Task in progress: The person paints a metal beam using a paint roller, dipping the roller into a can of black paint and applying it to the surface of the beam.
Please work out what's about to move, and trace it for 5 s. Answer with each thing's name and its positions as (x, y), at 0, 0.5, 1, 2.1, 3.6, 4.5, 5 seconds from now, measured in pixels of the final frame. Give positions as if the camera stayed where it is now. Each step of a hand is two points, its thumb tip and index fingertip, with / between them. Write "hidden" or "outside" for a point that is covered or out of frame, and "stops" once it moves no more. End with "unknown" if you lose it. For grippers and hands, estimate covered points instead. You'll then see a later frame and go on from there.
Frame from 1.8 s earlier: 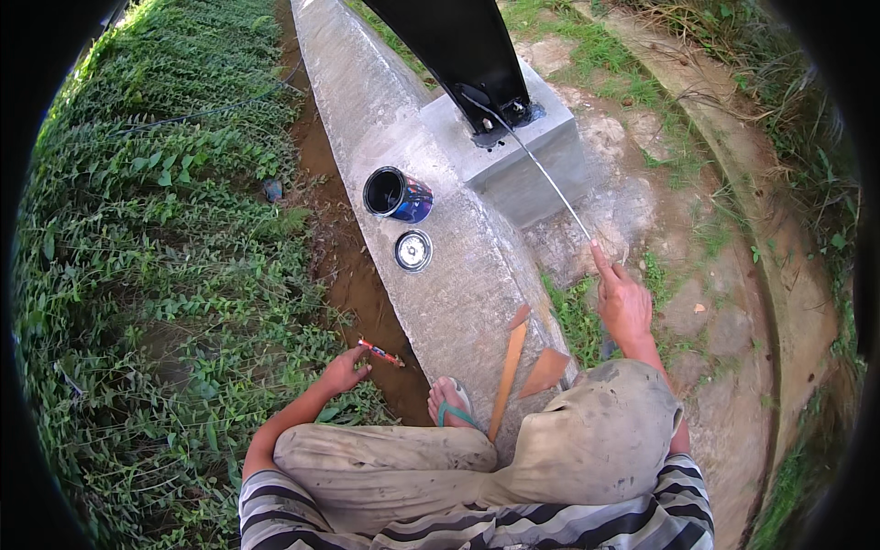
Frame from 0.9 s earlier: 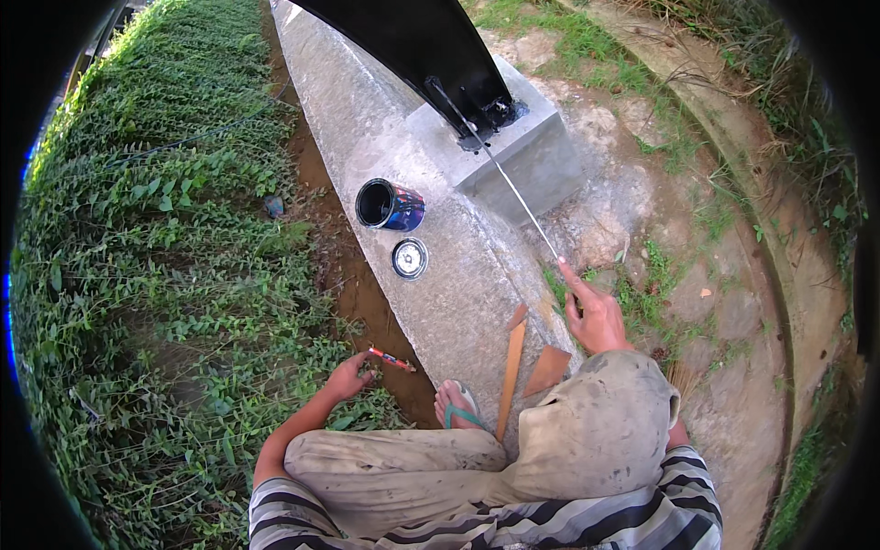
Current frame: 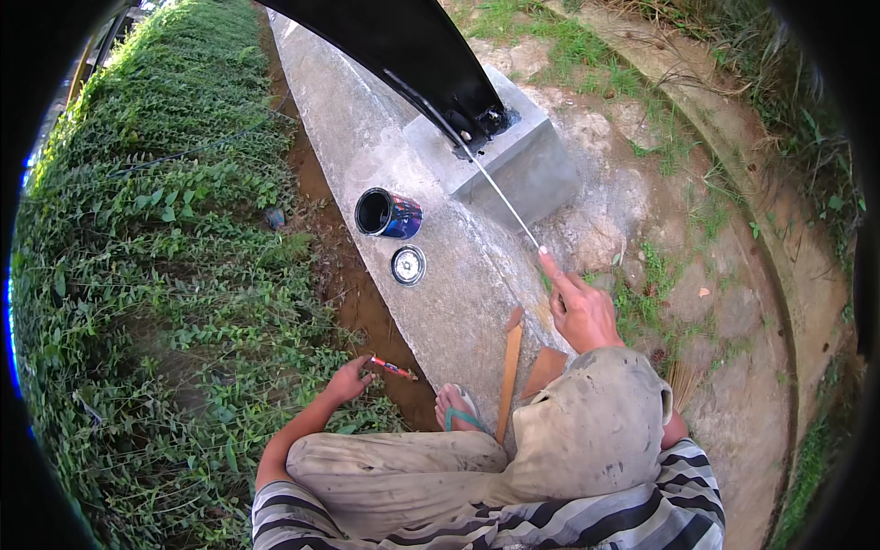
long-handled paint roller: (496, 188) (557, 210) (545, 225) (543, 221) (536, 216) (517, 203) (513, 209)
right hand: (560, 294)/(545, 248) (594, 324)/(591, 285) (590, 341)/(586, 303) (584, 334)/(581, 298) (577, 317)/(571, 279) (561, 305)/(556, 263) (546, 303)/(545, 262)

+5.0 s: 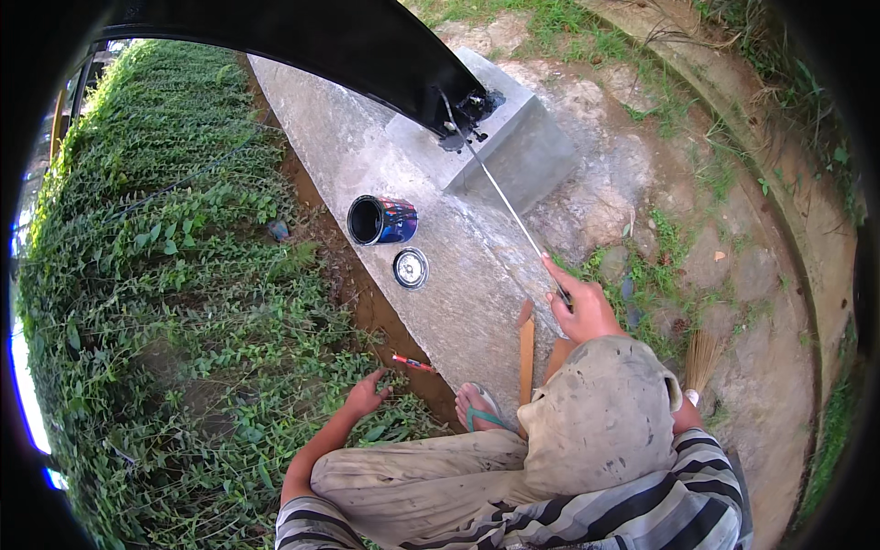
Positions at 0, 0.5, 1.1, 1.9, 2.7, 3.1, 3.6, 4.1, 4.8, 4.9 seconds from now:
long-handled paint roller: (505, 201) (518, 209) (506, 203) (511, 195) (516, 205) (499, 206) (471, 191) (474, 164) (486, 208) (470, 214)
right hand: (552, 295)/(546, 252) (556, 308)/(552, 269) (575, 301)/(554, 253) (589, 285)/(566, 241) (587, 296)/(572, 266) (570, 287)/(554, 262) (557, 281)/(536, 251) (560, 281)/(545, 249) (601, 299)/(566, 255) (592, 303)/(557, 259)

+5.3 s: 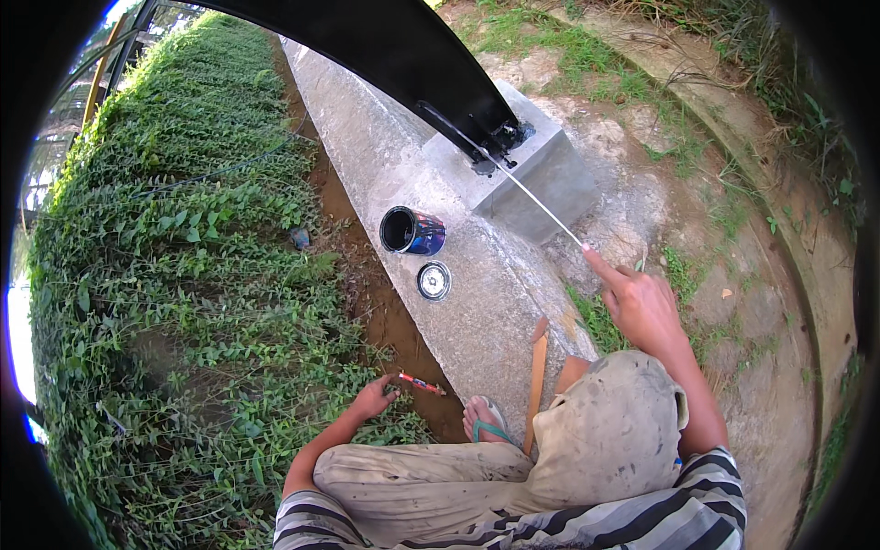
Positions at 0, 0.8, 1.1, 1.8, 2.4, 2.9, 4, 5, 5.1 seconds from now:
long-handled paint roller: (533, 198) (541, 197) (524, 184) (463, 115) (457, 75) hidden hidden hidden hidden
left hand: (396, 394)/(389, 375) (404, 392)/(397, 372) (408, 387)/(403, 367) (420, 387)/(415, 367) (423, 370)/(417, 356) (399, 427)/(396, 423) (288, 503)/(296, 493) (256, 491)/(266, 482) (257, 493)/(267, 484)
right hand: (612, 294)/(589, 246) (624, 308)/(610, 269) (599, 295)/(585, 264) (545, 235)/(526, 198) (555, 222)/(539, 184) unknown

